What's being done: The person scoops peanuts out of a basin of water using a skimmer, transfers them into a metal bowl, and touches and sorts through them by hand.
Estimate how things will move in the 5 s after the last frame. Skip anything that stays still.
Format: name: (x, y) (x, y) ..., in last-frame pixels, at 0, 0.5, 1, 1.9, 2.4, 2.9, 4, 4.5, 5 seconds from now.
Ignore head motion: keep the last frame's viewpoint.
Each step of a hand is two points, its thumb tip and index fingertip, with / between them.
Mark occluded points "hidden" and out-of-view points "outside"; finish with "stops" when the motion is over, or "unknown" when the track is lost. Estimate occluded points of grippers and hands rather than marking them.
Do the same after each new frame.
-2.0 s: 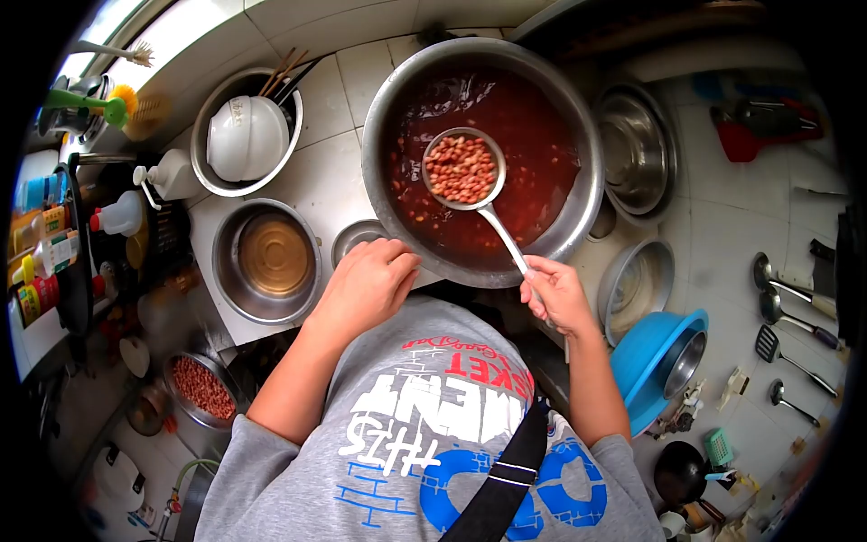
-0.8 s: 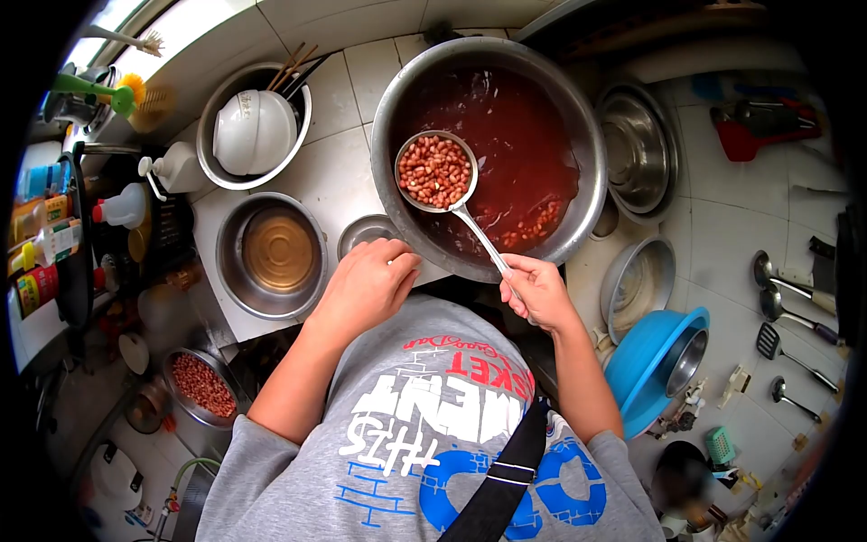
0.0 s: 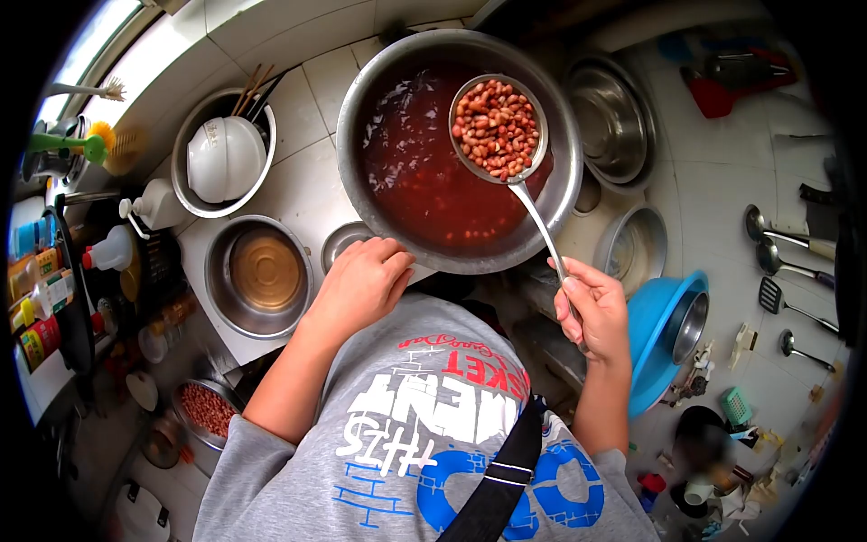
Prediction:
long-handled metal mesh skimmer: (516, 184) (497, 233) (448, 332) (200, 446) (196, 435) (197, 439) (195, 448) (195, 436) (208, 443)
scoop of red peanuts: (496, 129) (479, 193) (409, 299) (183, 445) (186, 438) hidden hidden hidden hidden
left hand: (405, 275)/(407, 262) (404, 323)/(403, 311) (376, 417)/(373, 409) (232, 468)/(227, 463) (235, 462)/(230, 457) (233, 462)/(229, 457) (234, 459)/(230, 455) (232, 456)/(228, 450) (201, 467)/(194, 466)
right hand: (565, 279)/(549, 261) (529, 296)/(519, 287) (503, 389)/(489, 368) (252, 471)/(234, 465) (245, 462)/(224, 458) (245, 466)/(225, 464) (241, 475)/(222, 477) (245, 474)/(237, 465) (253, 478)/(248, 469)

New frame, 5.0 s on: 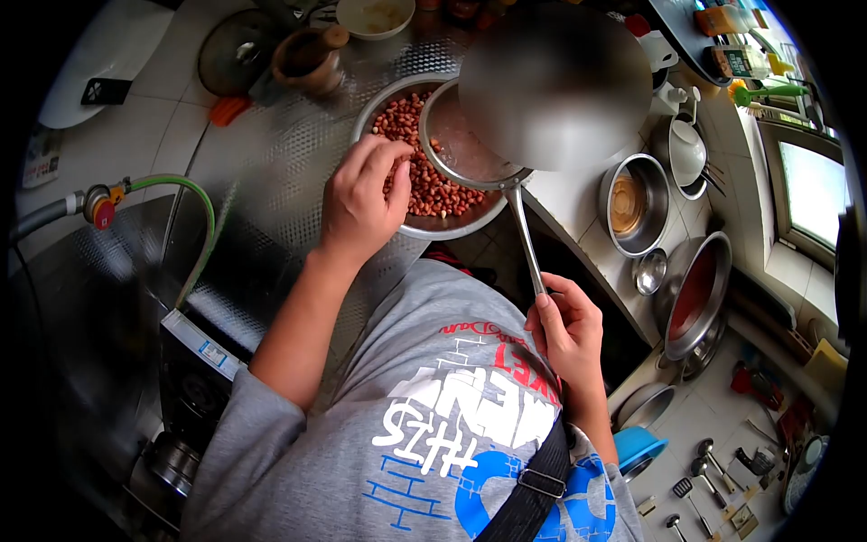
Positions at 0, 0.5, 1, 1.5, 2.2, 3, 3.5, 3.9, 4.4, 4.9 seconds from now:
long-handled metal mesh skimmer: (512, 188) (501, 198) (515, 190) (504, 188) (510, 183) (563, 188) (565, 190) (553, 173) stops
left hand: (405, 165)/(409, 151) (437, 143)/(433, 128) (425, 155)/(420, 153) (444, 167)/(438, 156) (451, 179)/(449, 160) (455, 196)/(448, 164) (425, 235)/(422, 207) (432, 192)/(432, 162) (475, 218)/(474, 175) (427, 232)/(418, 191)
right hand: (539, 297)/(532, 280) (532, 309)/(530, 287) (539, 307)/(540, 284) (537, 308)/(538, 282) (539, 304)/(540, 279) (557, 297)/(562, 274) (559, 300)/(563, 276) (552, 297)/(557, 273) stops

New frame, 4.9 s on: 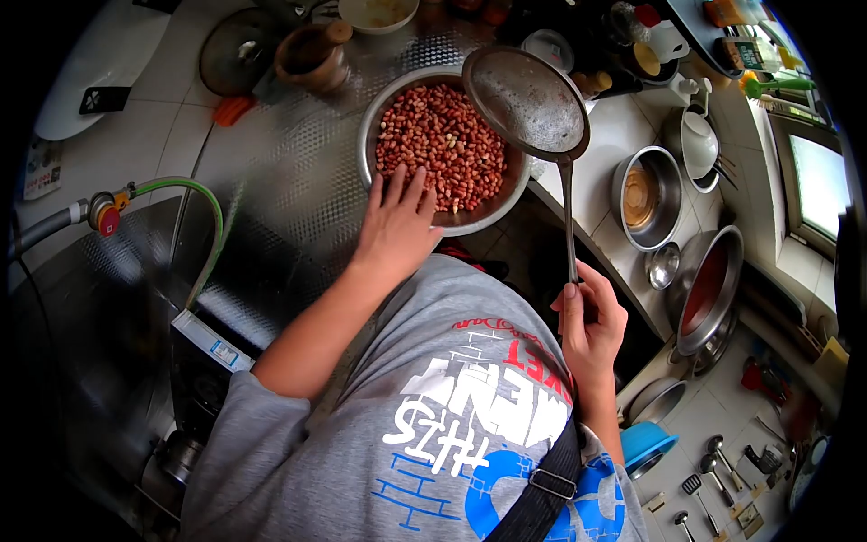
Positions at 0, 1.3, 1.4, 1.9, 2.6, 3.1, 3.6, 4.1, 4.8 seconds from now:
left hand: (438, 228)/(428, 186) (452, 201)/(449, 163) (434, 197)/(430, 160) (407, 203)/(387, 171) (476, 249)/(468, 209) (438, 184)/(425, 149) (497, 224)/(491, 180) (438, 204)/(420, 165) (407, 193)/(385, 161)

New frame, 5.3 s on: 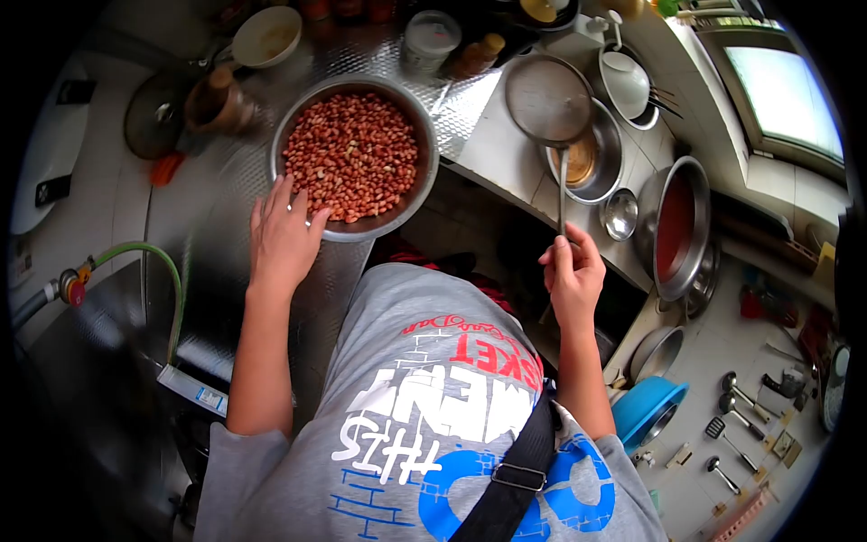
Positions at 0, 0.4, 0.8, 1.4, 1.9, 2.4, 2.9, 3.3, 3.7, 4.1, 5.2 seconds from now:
long-handled metal mesh skimmer: (562, 148) (589, 182) (584, 184) (631, 179) (616, 193) (618, 207) (692, 254) (696, 288) (689, 261) (692, 263) (678, 266)
left hand: (322, 210)/(300, 191) (348, 209)/(325, 188) (387, 213)/(364, 191) (382, 197)/(362, 174) (394, 184)/(376, 157) (455, 210)/(437, 183) (550, 257)/(540, 231) (584, 273)/(582, 249) (648, 230)/(646, 216) (685, 199)/(690, 191) (676, 233)/(674, 225)
right hand: (560, 238)/(558, 225) (587, 228)/(581, 223) (595, 223)/(586, 215) (615, 236)/(619, 225) (605, 248)/(607, 236) (616, 267)/(607, 255) (665, 296)/(664, 286) (680, 308)/(679, 303) (676, 286)/(674, 281) (683, 301)/(680, 295) (671, 301)/(665, 293)

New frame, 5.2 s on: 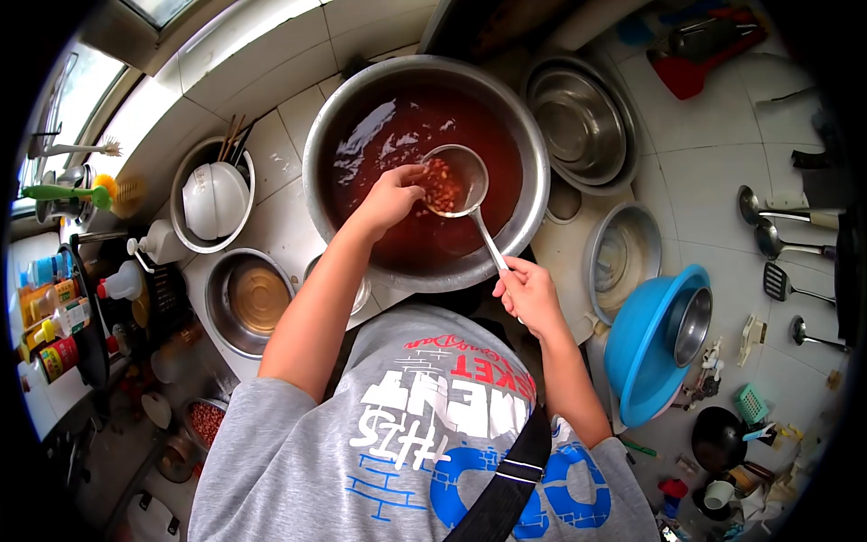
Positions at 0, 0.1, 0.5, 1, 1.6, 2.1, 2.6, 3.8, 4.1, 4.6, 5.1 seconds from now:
long-handled metal mesh skimmer: (474, 211) (488, 203) (498, 192) (429, 233) (407, 199) (512, 158) (453, 166) (455, 218) (457, 222) (460, 221) (452, 230)
left hand: (419, 190)/(423, 171) (419, 192)/(430, 171) (387, 189)/(384, 170) (342, 171)/(340, 157) (333, 176)/(333, 164) (337, 180)/(336, 167) (338, 185)/(335, 174) (361, 190)/(360, 180) (366, 191)/(364, 181) (360, 195)/(360, 184) (395, 176)/(393, 167)
right hand: (502, 271)/(493, 261) (511, 264)/(503, 255) (510, 248)/(509, 235) (467, 288)/(460, 274) (458, 237)/(444, 236) (514, 214)/(516, 206) (466, 218)/(461, 215) (506, 293)/(493, 274) (507, 298)/(495, 278) (508, 299)/(497, 279) (500, 309)/(490, 289)

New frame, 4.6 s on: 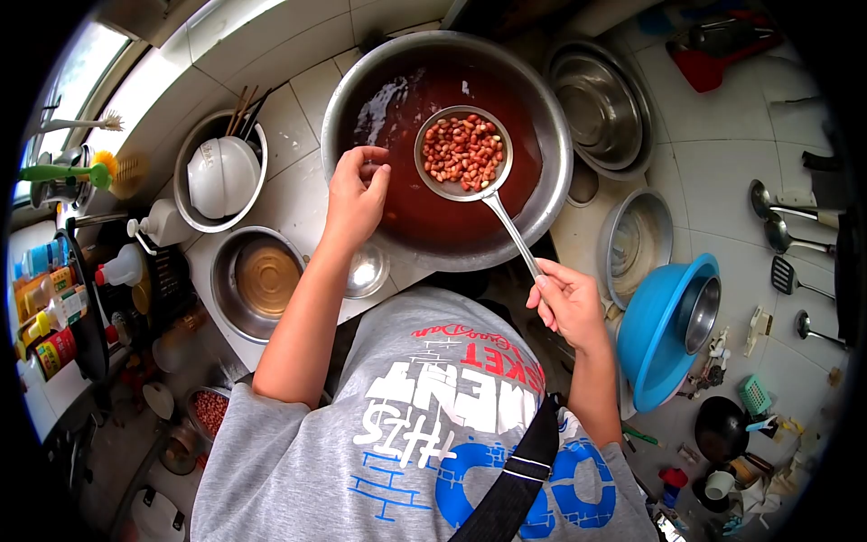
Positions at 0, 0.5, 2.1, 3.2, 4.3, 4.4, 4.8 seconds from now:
long-handled metal mesh skimmer: (490, 198) (483, 207) (484, 216) (486, 222) (576, 223) (587, 234) (557, 279)
scoop of red peanuts: (462, 152) (461, 162) (472, 146) hidden (569, 173) (584, 187) (545, 240)
single peanut: hidden hidden (496, 183) (500, 186) (555, 296) hidden hidden
left hand: (385, 168)/(384, 157) (427, 148)/(426, 138) (481, 185)/(484, 168) (489, 201)/(510, 171) (544, 302)/(561, 291) (550, 307)/(568, 298) (497, 360)/(506, 352)
right hand: (539, 279)/(527, 258) (531, 288)/(519, 269) (530, 295)/(518, 276) (527, 297)/(515, 278) (591, 306)/(582, 286) (599, 314)/(590, 295) (579, 342)/(566, 326)

